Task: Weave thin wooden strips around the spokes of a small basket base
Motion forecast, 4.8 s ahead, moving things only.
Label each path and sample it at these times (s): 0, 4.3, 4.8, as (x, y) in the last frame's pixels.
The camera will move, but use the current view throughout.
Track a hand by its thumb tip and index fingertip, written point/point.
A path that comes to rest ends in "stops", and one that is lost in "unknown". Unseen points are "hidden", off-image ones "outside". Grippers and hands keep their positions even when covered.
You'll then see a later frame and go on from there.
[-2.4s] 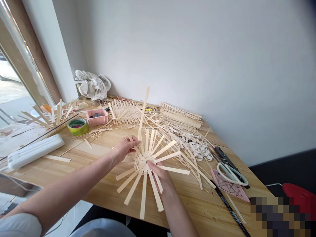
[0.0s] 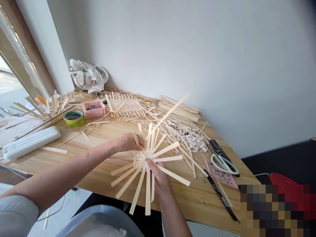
round basket base with radiating spokes: (145, 159) (134, 160) (134, 162)
long thin wooden weaving strip: (165, 117) (155, 121) (168, 136)
left hand: (142, 150)/(145, 149) (137, 143)/(138, 143) (140, 150)/(140, 150)

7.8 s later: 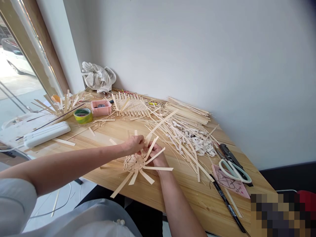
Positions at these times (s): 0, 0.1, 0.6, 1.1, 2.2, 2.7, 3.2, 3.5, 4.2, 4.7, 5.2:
round basket base with radiating spokes: (135, 162) (135, 162) (135, 163) (133, 161) (133, 158) (133, 159) (132, 160) (132, 161) (128, 164) (128, 164) (132, 160)
long thin wooden weaving strip: (159, 125) (152, 127) (171, 138) (173, 157) (165, 140) (160, 135) (172, 142) (171, 144) (169, 148) (172, 155) (175, 165)
left hand: (144, 145)/(143, 145) (144, 145)/(143, 145) (143, 145)/(146, 143) (142, 147)/(148, 150) (141, 141)/(143, 144) (140, 144)/(145, 145) (141, 145)/(145, 144) (139, 150)/(145, 146) (126, 176)/(135, 164) (126, 174)/(132, 166) (128, 171)/(133, 163)
right hand: (143, 146)/(143, 146) (144, 146)/(144, 146) (143, 148)/(144, 146) (144, 150)/(145, 144) (146, 147)/(146, 147) (146, 146)/(146, 147) (145, 146)/(145, 148) (147, 145)/(146, 152) (143, 150)/(142, 153) (144, 150)/(142, 156) (146, 153)/(142, 156)

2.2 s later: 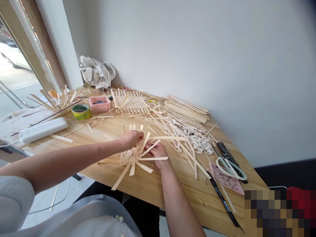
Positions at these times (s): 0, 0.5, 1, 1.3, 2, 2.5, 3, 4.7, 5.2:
round basket base with radiating spokes: (131, 155) (131, 156) (131, 157) (131, 158) (127, 161) (127, 161) (130, 157) (135, 159) (133, 154)
long thin wooden weaving strip: (164, 138) (159, 133) (171, 140) (170, 142) (167, 145) (170, 152) (173, 163) hidden (172, 153)
left hand: (140, 138)/(142, 141) (139, 141)/(143, 142) (140, 142)/(144, 141) (137, 147)/(144, 143) (124, 172)/(133, 161) (124, 171)/(130, 163) (126, 168)/(132, 160) (134, 151)/(137, 151) (155, 126)/(152, 128)
right hand: (145, 145)/(144, 144) (145, 144)/(145, 144) (144, 143)/(144, 145) (146, 142)/(144, 149) (142, 147)/(141, 150) (142, 147)/(140, 153) (145, 150)/(140, 153) unknown

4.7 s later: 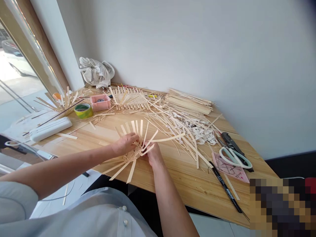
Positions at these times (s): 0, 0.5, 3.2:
long thin wooden weaving strip: hidden (170, 143) (162, 143)
left hand: (134, 144)/(138, 144) (150, 117)/(148, 120) unknown

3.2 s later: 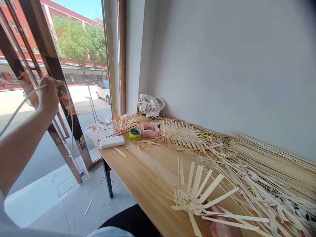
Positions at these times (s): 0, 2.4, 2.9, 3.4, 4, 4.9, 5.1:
round basket base with radiating spokes: (189, 201) (188, 195) (185, 192) (193, 187) (194, 183) (188, 185) (186, 186)
long thin wooden weaving strip: (237, 217) (264, 231) (256, 226) (279, 234) (269, 214) (235, 196) (232, 197)
white charging cable: (32, 93) (168, 153) stops
right hand: (201, 198)/(201, 198) (213, 189)/(201, 193) (211, 189)/(199, 193) (218, 187)/(206, 188) (217, 176)/(209, 178) (206, 179)/(201, 182) (201, 178)/(199, 182)

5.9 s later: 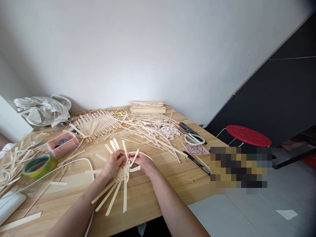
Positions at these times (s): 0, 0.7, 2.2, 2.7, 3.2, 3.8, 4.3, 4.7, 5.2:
long thin wooden weaving strip: (140, 153) (136, 157) (130, 155) (134, 159) (143, 177) (143, 173) (140, 168) (141, 164) (141, 166)
right hand: (128, 159)/(126, 158) (128, 160)/(127, 156) (130, 157)/(131, 154) (129, 160)/(132, 155) (132, 163)/(130, 161) (133, 170)/(130, 162) (131, 163)/(135, 162) (134, 161)/(133, 163) (135, 163)/(135, 166)

